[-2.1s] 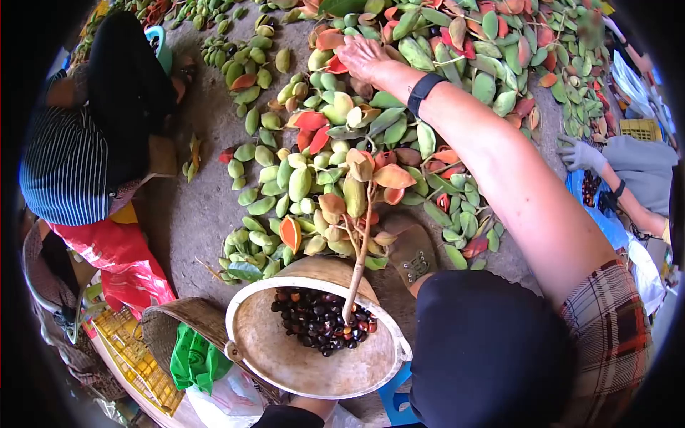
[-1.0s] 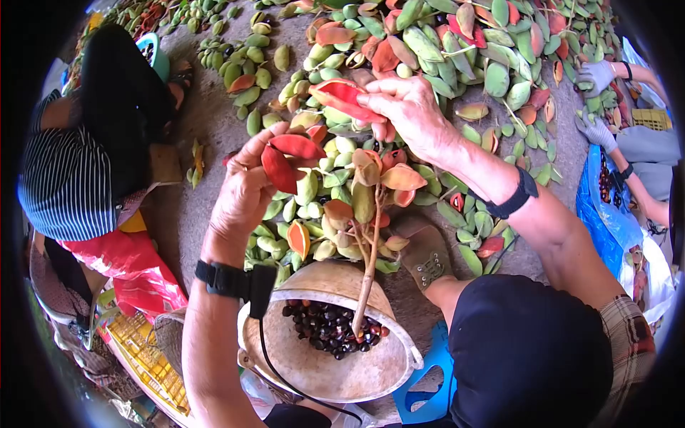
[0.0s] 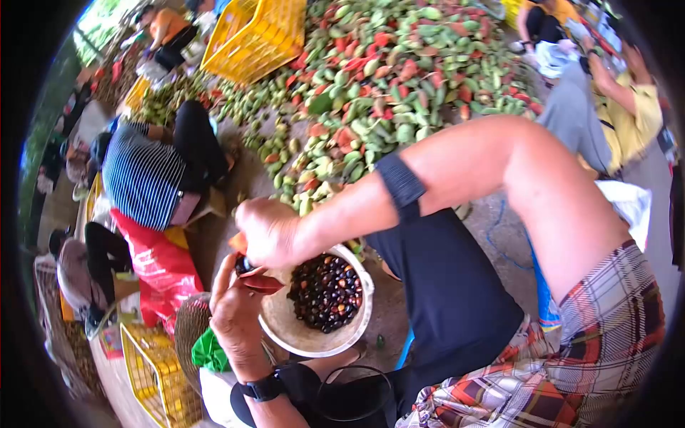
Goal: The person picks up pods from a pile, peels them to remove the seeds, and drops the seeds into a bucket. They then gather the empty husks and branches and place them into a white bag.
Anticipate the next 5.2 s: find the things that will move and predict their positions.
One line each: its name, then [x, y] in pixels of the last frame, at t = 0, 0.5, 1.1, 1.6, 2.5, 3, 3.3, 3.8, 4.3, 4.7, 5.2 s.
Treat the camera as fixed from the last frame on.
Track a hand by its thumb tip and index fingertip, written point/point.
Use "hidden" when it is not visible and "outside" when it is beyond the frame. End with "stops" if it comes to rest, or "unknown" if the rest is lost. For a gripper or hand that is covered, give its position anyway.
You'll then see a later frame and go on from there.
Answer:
open orange-red pod: [240, 244] [244, 288] [234, 296] [231, 225] [246, 262] [246, 269] [243, 269] [229, 283] [249, 362] [269, 411] outside
pair of dark red pods: [260, 284] hidden hidden [244, 265] hidden hidden hidden [259, 315] [272, 381] [286, 425] outside
left hand: [230, 294]/[236, 254] [258, 295]/[254, 277] [268, 282]/[269, 266] [247, 288]/[260, 274] [261, 279]/[263, 264] [252, 289]/[247, 277] [270, 303]/[264, 282] [226, 286]/[235, 270] [231, 292]/[232, 282] [201, 386]/[188, 369] outside
right hand: [246, 248]/[253, 245] [258, 294]/[258, 277] [241, 297]/[245, 287] [244, 233]/[243, 224] [265, 265]/[266, 259] [256, 276]/[260, 269] [253, 278]/[254, 268] [239, 289]/[238, 279] [241, 303]/[243, 293] [249, 317]/[244, 301] [317, 149]/[294, 148]

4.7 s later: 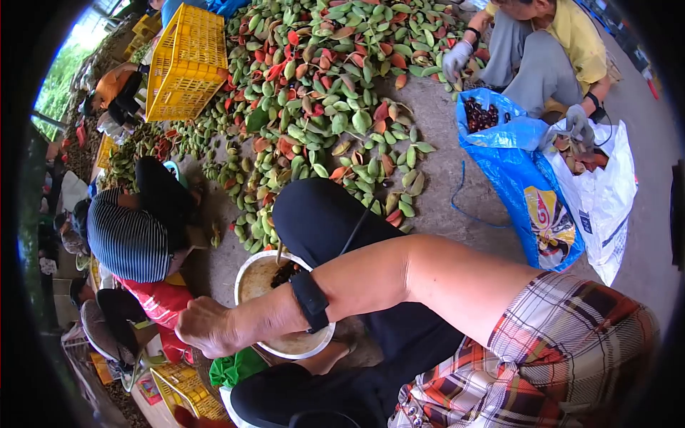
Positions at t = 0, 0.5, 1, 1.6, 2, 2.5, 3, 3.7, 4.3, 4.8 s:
branch with a cluster of pods: [274, 238] [274, 238] [274, 238] [274, 238] [274, 238] [274, 238] [276, 239] [257, 217] [241, 283] [246, 265]
open orange-red pod: [262, 412] outside outside hidden hidden hidden hidden hidden hidden hidden
pair of dark red pods: [281, 423] outside outside hidden hidden hidden hidden hidden hidden hidden
bright red pod husk: hidden hidden hidden hidden hidden hidden hidden [266, 229] [265, 307] [274, 279]
left hand: [192, 398]/[183, 388] outside outside unknown
right hand: [207, 342]/[200, 331] [168, 237]/[161, 236] [266, 131]/[257, 117] [193, 145]/[189, 132] [134, 322]/[132, 316] [149, 276]/[153, 273] [267, 227]/[262, 228] [243, 179]/[242, 185] [197, 256]/[195, 256] [211, 230]/[208, 227]

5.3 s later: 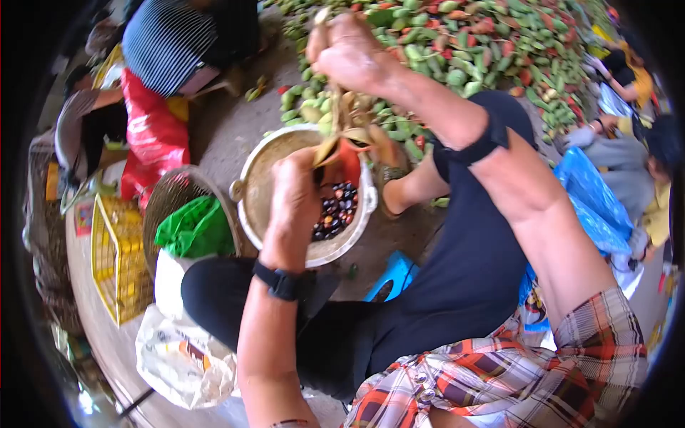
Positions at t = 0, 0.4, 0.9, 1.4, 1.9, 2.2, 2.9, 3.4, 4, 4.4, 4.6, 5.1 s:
branch with a cluster of pods: [347, 134] [344, 114] [375, 84] [315, 156] [271, 159] [271, 169] [255, 180] [221, 187] [269, 181] [253, 182] [276, 186] [261, 158]
bright red pod husk: [349, 163] [328, 149] [365, 118] [326, 187] [266, 168] [264, 181] [268, 183] [215, 174] [231, 149] [245, 131] [238, 140] [209, 146]
left hand: [321, 148]/[335, 153] [313, 166]/[321, 168] [278, 119]/[280, 116] [297, 125]/[303, 134] [222, 138]/[243, 133] [227, 140]/[247, 138] [218, 149]/[227, 155] [169, 178]/[186, 159] [225, 151]/[238, 167] [252, 139]/[255, 139] [252, 147]/[254, 141] [194, 150]/[218, 144]
right hand: [320, 56]/[318, 56] [337, 26]/[338, 30] outside [281, 91]/[279, 84] [302, 133]/[290, 118] [282, 155]/[292, 153] [281, 159]/[283, 162] [279, 160]/[277, 155] [261, 151]/[260, 127] [257, 126]/[262, 121] [252, 129]/[260, 125] [251, 118]/[245, 119]

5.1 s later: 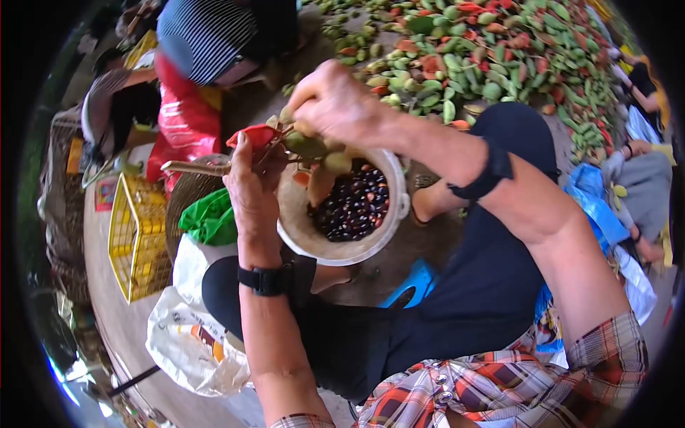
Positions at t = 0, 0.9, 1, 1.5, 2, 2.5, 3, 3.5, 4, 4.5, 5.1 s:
branch with a cluster of pods: [305, 155] [283, 163] [283, 162] [312, 195] [307, 195] [282, 181] [303, 193] [301, 202] [271, 196] [284, 176] [295, 180]
bright red pod husk: [253, 137] [226, 149] [230, 148] [268, 150] [268, 151] [232, 151] [266, 137] [146, 256] hidden hidden hidden
left hand: [237, 140]/[261, 136] [216, 153]/[234, 144] [222, 149]/[240, 142] [264, 154]/[279, 150] [260, 158]/[277, 152] [233, 150]/[246, 146] [268, 142]/[281, 143] [292, 146]/[286, 140] [218, 152]/[242, 156] [274, 153]/[276, 140] [291, 150]/[287, 143]
right hand: [301, 114]/[294, 114] [289, 155]/[285, 129] [294, 160]/[290, 138] [298, 130]/[289, 113] [303, 132]/[303, 115] [309, 169]/[318, 158] [283, 146]/[281, 122] [143, 252]/[156, 237] [285, 142]/[289, 133] [308, 151]/[302, 139] [303, 161]/[300, 142]

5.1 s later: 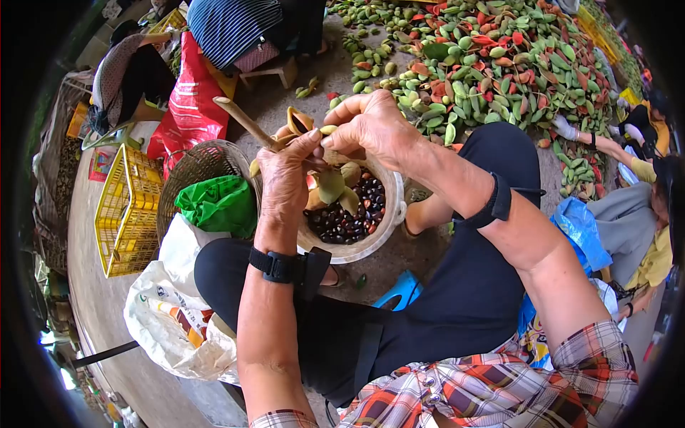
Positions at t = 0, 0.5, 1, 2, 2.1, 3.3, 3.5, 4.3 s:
branch with a cluster of pods: [316, 160] [319, 159] [306, 165] [310, 180] [314, 178] [320, 174] [321, 183] [296, 172]
left hand: [318, 132]/[313, 126] [324, 142]/[319, 126] [311, 142]/[307, 132] [313, 155]/[316, 144] [322, 152]/[324, 144] [305, 143]/[308, 146] [322, 146]/[318, 153] [263, 131]/[278, 135]
right hand: [328, 143]/[326, 127] [326, 121]/[330, 129] [321, 150]/[310, 148] [328, 164]/[329, 161] [328, 165]/[330, 160] [322, 149]/[317, 144] [329, 162]/[332, 157] [321, 146]/[302, 144]

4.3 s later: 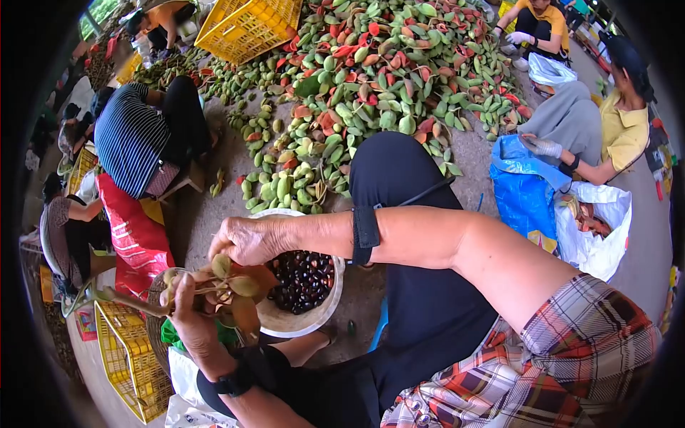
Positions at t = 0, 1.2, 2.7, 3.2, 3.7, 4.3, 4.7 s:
branch with a cluster of pods: [219, 291] [223, 283] [252, 263] [165, 321] [145, 349] [116, 398] [237, 263]
left hand: [177, 275]/[190, 270] [152, 280]/[175, 268] [218, 255]/[232, 245] [135, 305]/[148, 295] [123, 322]/[132, 318] [99, 375]/[107, 355] [196, 252]/[200, 238]
right hand: [226, 260]/[213, 266] [244, 264]/[233, 258] [240, 205]/[251, 216] [530, 124]/[511, 89] [535, 136]/[519, 102] [311, 80]/[274, 5] [276, 246]/[278, 249]

